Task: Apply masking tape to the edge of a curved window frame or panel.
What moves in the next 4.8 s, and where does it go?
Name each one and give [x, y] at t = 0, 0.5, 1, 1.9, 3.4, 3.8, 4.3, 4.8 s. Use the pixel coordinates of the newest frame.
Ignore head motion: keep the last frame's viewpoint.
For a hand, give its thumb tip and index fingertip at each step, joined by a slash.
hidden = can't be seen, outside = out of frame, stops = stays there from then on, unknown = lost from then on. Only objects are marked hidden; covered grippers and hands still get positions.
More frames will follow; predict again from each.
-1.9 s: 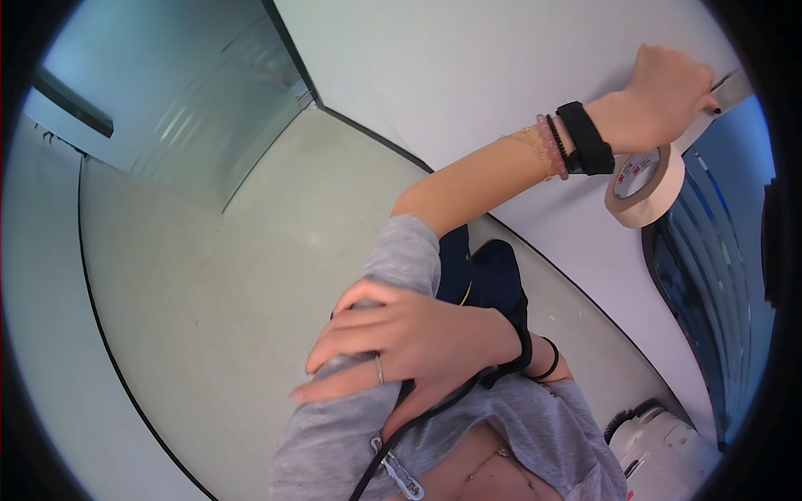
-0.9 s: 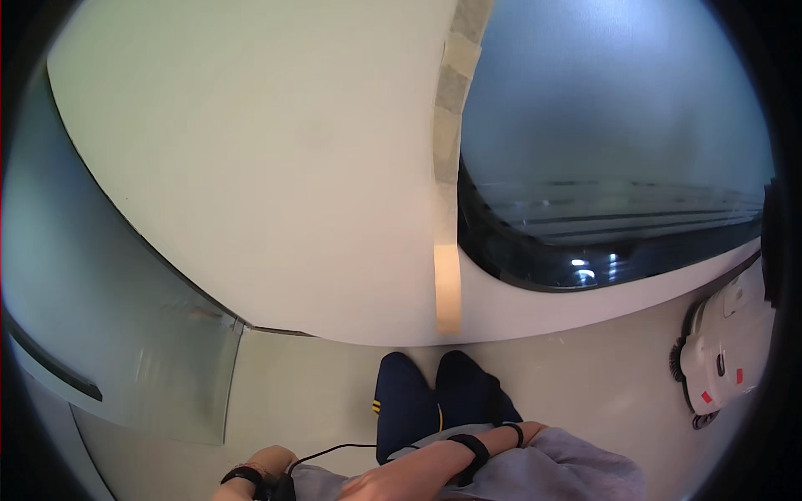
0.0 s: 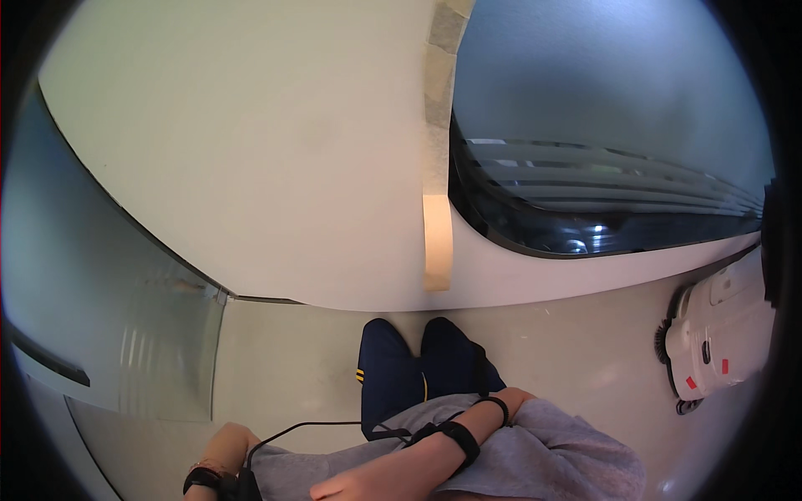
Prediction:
roll of beige masking tape: [437, 243] [437, 243] [437, 243] [424, 244] [459, 360] [392, 380] [424, 356] [437, 307]
left hand: outside outside [357, 270]/[358, 278] [418, 138]/[416, 150] [425, 330]/[426, 330] [371, 355]/[369, 356] [404, 314]/[411, 285] [412, 193]/[411, 166]
right hand: outside outside/[385, 490] [489, 207]/[483, 203] [424, 120]/[436, 78] [464, 250]/[447, 220] [443, 177]/[427, 143] [418, 385]/[450, 328] [412, 351]/[445, 336]

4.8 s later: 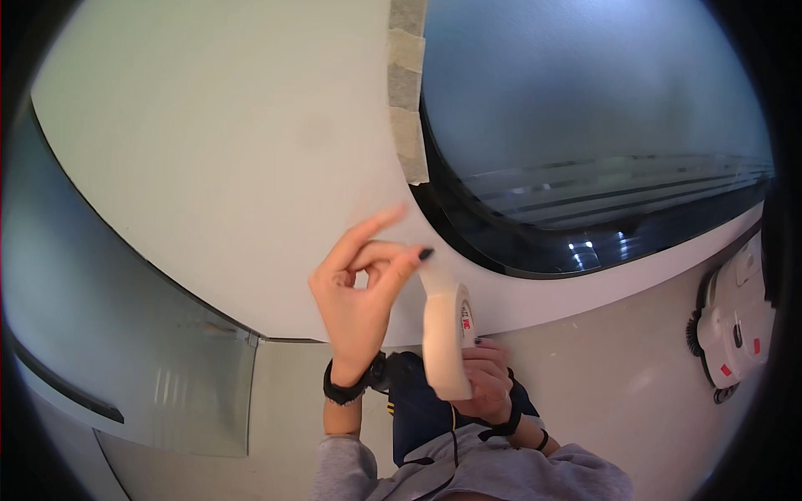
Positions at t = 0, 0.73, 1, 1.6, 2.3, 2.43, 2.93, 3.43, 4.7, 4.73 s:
roll of beige masking tape: [449, 341] [439, 302] [437, 302] [440, 299] [451, 293] [447, 296] [455, 293] [463, 295] stops
left hand: [410, 243]/[406, 219] [401, 190]/[394, 187] [399, 192]/[392, 191] [401, 193]/[393, 190] [386, 176]/[381, 185] [385, 177]/[379, 184] [423, 166]/[396, 182] [422, 165]/[401, 182] [416, 179]/[397, 190] [417, 179]/[396, 190]
right hand: [432, 382]/[459, 367] [422, 363]/[450, 327] [423, 363]/[449, 328] [425, 360]/[451, 324] [439, 355]/[463, 316] [437, 356]/[462, 317] [446, 349]/[474, 317] [446, 343]/[473, 313] [447, 326]/[471, 301] [448, 326]/[472, 300]

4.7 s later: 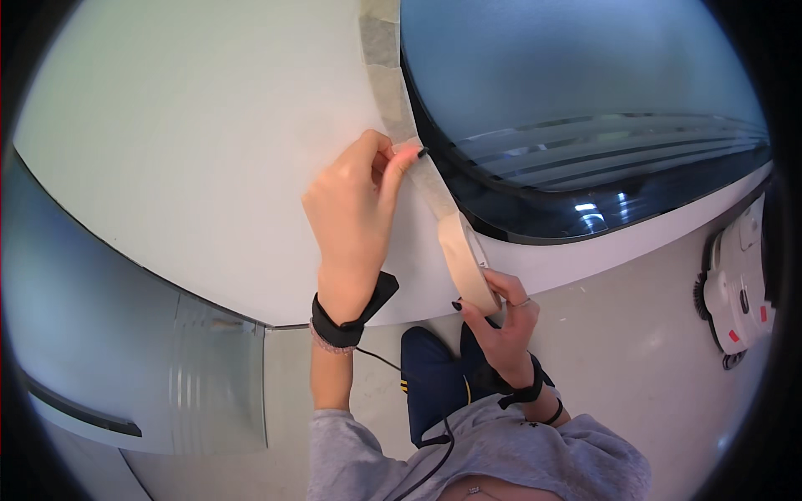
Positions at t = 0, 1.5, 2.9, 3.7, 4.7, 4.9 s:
roll of beige masking tape: [469, 264] [472, 255] [446, 251] [471, 256] [463, 251] [463, 248]
left hand: [411, 144]/[389, 158] [446, 175]/[434, 199] [446, 185]/[441, 191] [447, 199]/[451, 206] [441, 211]/[441, 211] [441, 211]/[440, 212]
right hand: [457, 302]/[481, 272] [461, 290]/[483, 262] [463, 214]/[438, 235] [439, 189]/[477, 178] [435, 196]/[460, 182] [444, 201]/[440, 192]

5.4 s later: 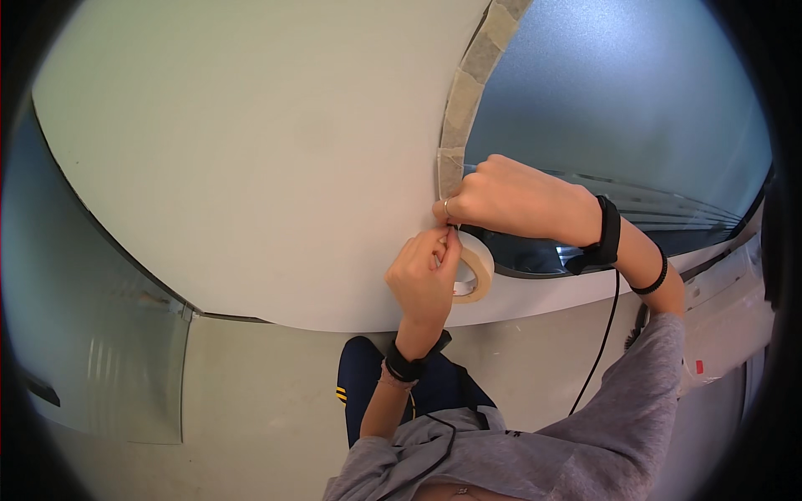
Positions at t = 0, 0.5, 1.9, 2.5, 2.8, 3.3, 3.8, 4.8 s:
roll of beige masking tape: [462, 268] [470, 263] [478, 382] [454, 388] [449, 397] [420, 417] [511, 342] [487, 279]
left hand: [452, 228]/[448, 233] [484, 243]/[483, 244] [479, 377]/[481, 374] [461, 383]/[459, 383] [447, 393]/[447, 394] [429, 423]/[424, 420] [516, 284]/[519, 279] [495, 234]/[493, 228]
right hand: [467, 211]/[461, 205] [479, 215]/[471, 209] [473, 218]/[468, 228] [486, 156]/[514, 132] [450, 198]/[473, 160] [466, 210]/[473, 168] [580, 319]/[532, 264] [498, 254]/[492, 230]

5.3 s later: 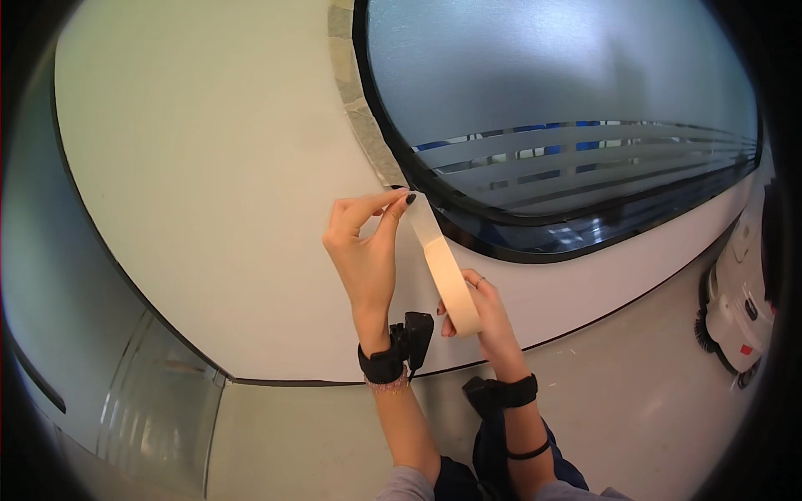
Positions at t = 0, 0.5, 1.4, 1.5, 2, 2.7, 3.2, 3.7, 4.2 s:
roll of beige masking tape: [452, 286] [451, 281] [439, 292] [441, 295] [428, 295] [480, 319] [509, 333] [505, 341] [450, 304]
left hand: [403, 198]/[400, 189] [385, 185]/[378, 180] [360, 191]/[347, 185] [364, 190]/[356, 194] [352, 191]/[348, 194] [416, 236]/[417, 230] [488, 264]/[487, 254] [505, 258]/[500, 255] [421, 199]/[415, 196]
right hand: [461, 276]/[447, 277] [472, 270]/[465, 268] [456, 278]/[447, 274] [458, 278]/[448, 274] [434, 288]/[425, 293] [473, 286]/[457, 271] [489, 312]/[481, 309] [503, 288]/[497, 286] [443, 213]/[431, 208]

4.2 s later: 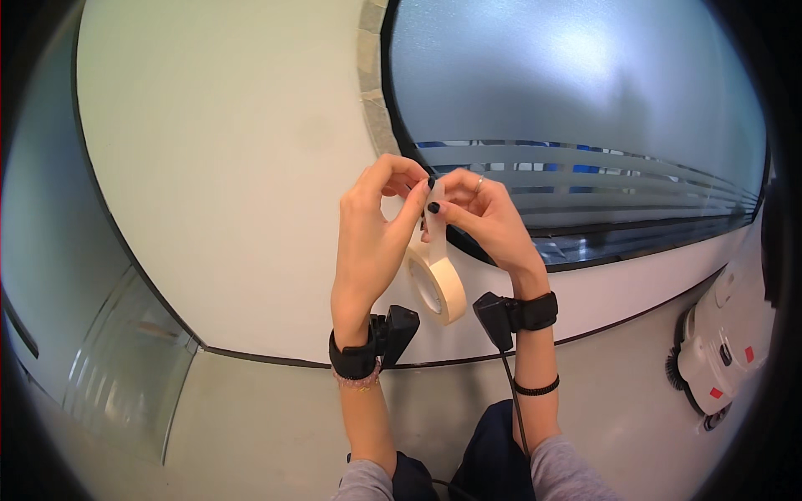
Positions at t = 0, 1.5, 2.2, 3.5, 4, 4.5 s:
roll of beige masking tape: [434, 283] [411, 262] [409, 260] [409, 260] [409, 256] [415, 254]
left hand: [423, 181]/[418, 178] [361, 169]/[357, 155] [374, 173]/[372, 161] [368, 166]/[368, 161] [368, 164]/[368, 162] [374, 162]/[372, 162]
right hand: [440, 199]/[429, 193] [409, 172]/[408, 178] stops

